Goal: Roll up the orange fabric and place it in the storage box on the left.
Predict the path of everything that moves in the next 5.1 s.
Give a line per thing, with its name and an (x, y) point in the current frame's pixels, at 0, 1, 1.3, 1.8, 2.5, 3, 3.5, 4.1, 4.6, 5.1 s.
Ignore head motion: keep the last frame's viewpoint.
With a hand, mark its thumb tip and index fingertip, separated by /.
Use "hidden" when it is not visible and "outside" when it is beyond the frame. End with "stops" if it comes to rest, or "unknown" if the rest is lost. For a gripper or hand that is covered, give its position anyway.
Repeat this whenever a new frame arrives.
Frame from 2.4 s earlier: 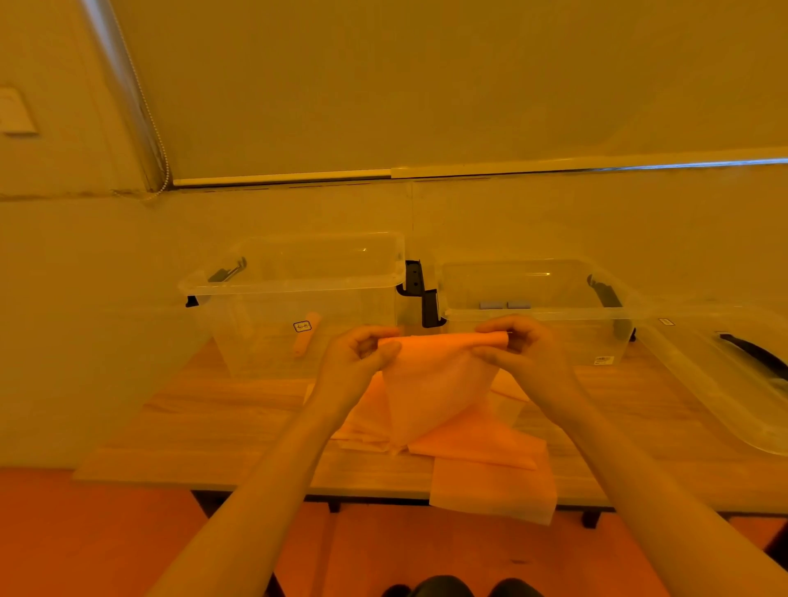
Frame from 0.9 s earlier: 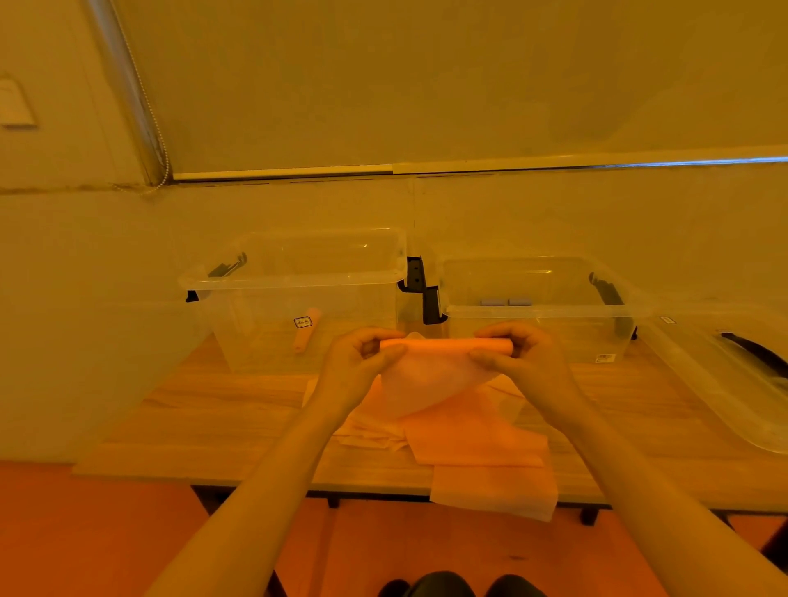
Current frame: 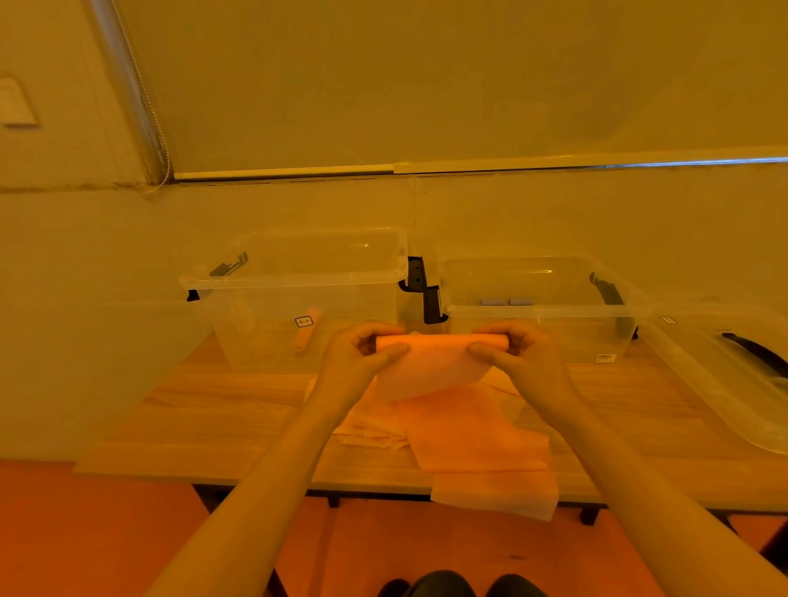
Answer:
orange fabric strip: (443, 382) (435, 377) (435, 379) (438, 379) (437, 380) (436, 379) (437, 392) (437, 418) stops
left hand: (404, 341)/(402, 325) (395, 346)/(392, 323) (395, 342)/(395, 330) (399, 349)/(396, 331) (398, 353)/(397, 334) (396, 352)/(393, 331) (396, 350)/(396, 340) (398, 350)/(394, 339) (402, 347)/(398, 332) (405, 349)/(400, 330)
right hand: (469, 344)/(473, 330) (473, 353)/(474, 332) (472, 353)/(476, 330) (471, 349)/(475, 331) (470, 351)/(473, 337) (470, 350)/(469, 340) (469, 348)/(471, 353) (466, 351)/(472, 342) (466, 345)/(470, 345) (472, 342)/(475, 332)

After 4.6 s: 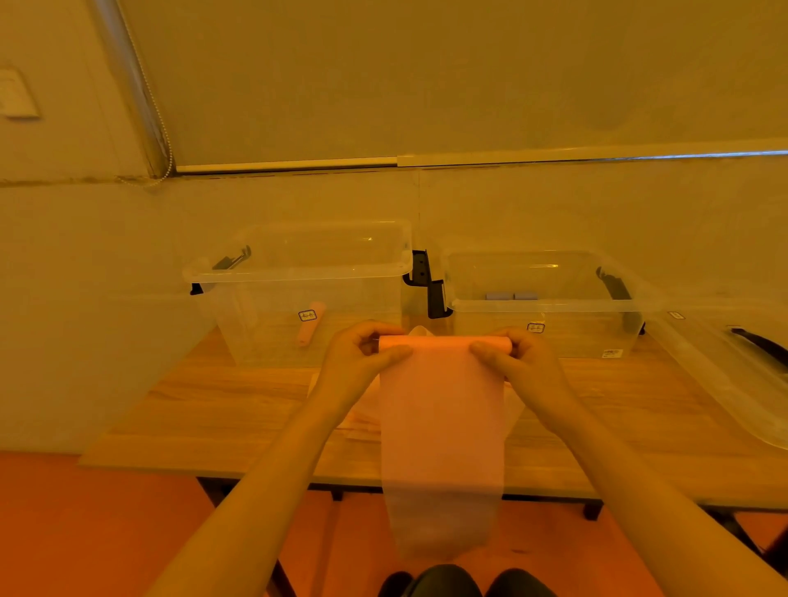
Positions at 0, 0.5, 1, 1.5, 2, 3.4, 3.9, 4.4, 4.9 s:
right hand: (472, 339)/(475, 339) (477, 336)/(481, 326) (474, 343)/(482, 318) (476, 345)/(486, 321) (485, 335)/(491, 319) (482, 339)/(488, 328) (482, 341)/(486, 332) stops

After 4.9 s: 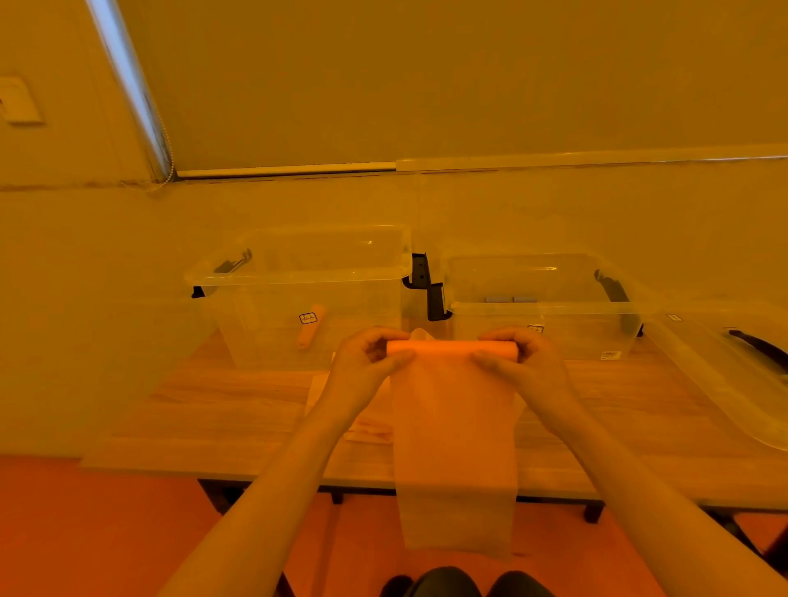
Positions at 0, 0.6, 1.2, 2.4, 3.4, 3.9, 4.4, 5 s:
orange fabric strip: (453, 412) (457, 411) (455, 411) (456, 408) (452, 404) (449, 403) (449, 399) (447, 394)

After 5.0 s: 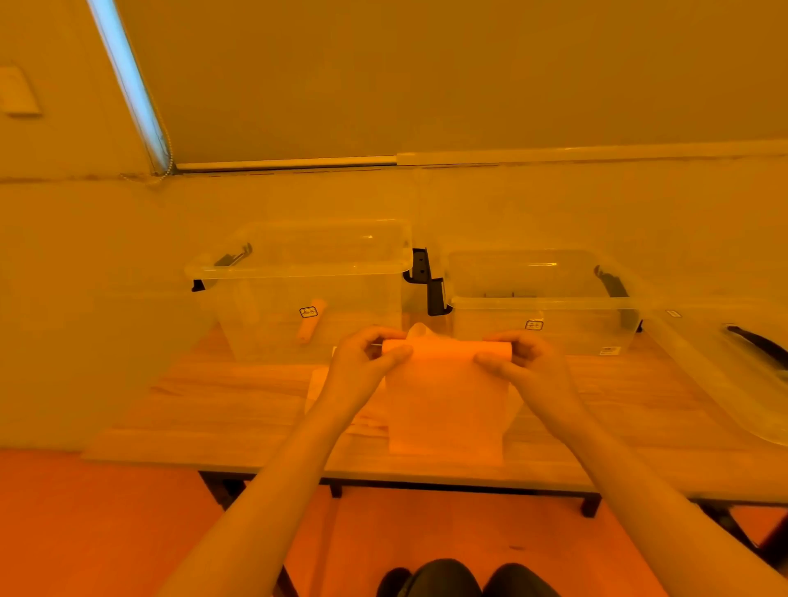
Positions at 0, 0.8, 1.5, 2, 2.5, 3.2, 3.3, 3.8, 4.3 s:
orange fabric strip: (447, 388) (447, 374) (450, 363) (446, 357) stops
left hand: (409, 343)/(407, 329) (409, 340)/(408, 332) (413, 353)/(406, 330) (410, 356)/(406, 335) (405, 349)/(403, 339) (406, 358)/(404, 337) (403, 350)/(402, 335) (404, 354)/(400, 336) (407, 362)/(411, 344)

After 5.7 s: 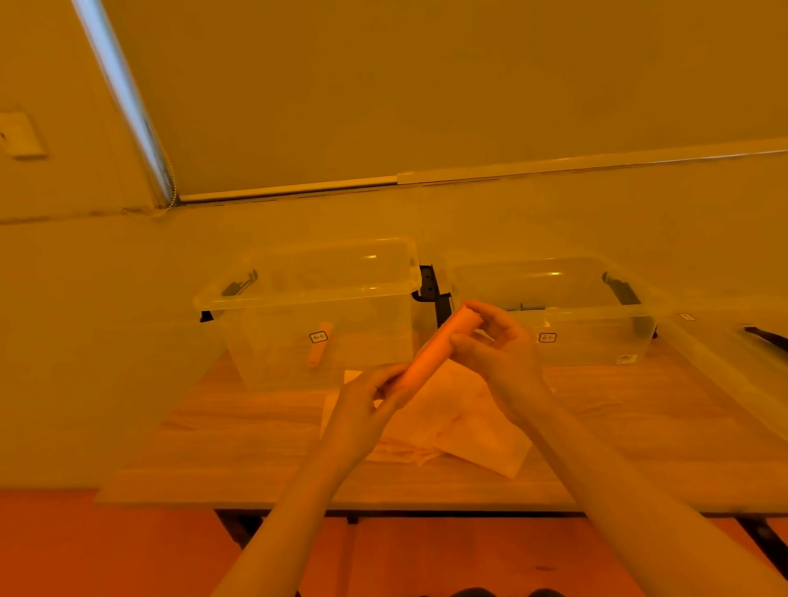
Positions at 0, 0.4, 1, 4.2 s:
orange fabric strip: (436, 352) (408, 329) (359, 288) (327, 333)
left hand: (406, 389)/(412, 360) (388, 372)/(395, 335) (351, 327)/(355, 294) (288, 276)/(292, 262)
right hand: (450, 340)/(462, 302) (418, 303)/(437, 283) (363, 292)/(363, 252) (315, 305)/(319, 285)

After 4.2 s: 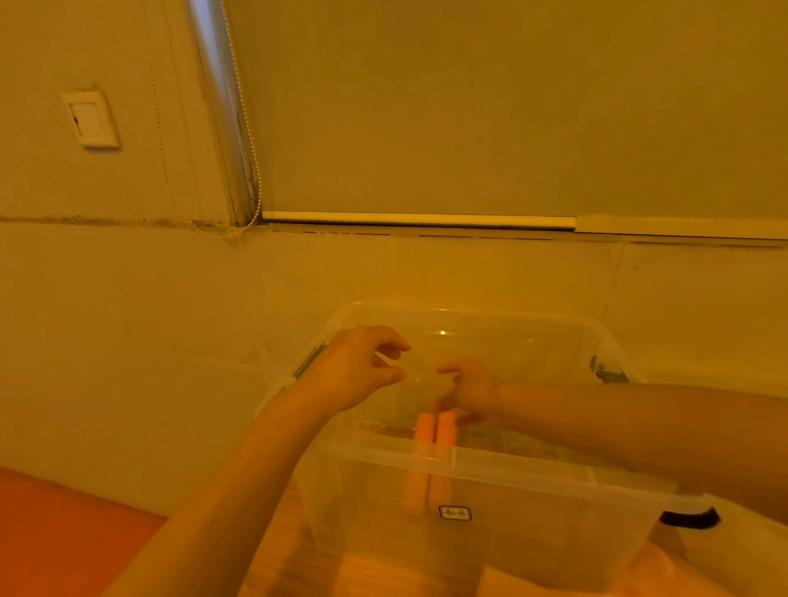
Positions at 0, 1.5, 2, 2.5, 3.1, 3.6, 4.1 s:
orange fabric strip: (443, 458) (460, 491) stops
pale orange fabric strip: (640, 579) (640, 579) outside outside outside outside outside
left hand: (404, 370)/(411, 344) outside outside outside outside outside outside
right hand: (429, 406)/(432, 366) outside outside outside outside outside outside

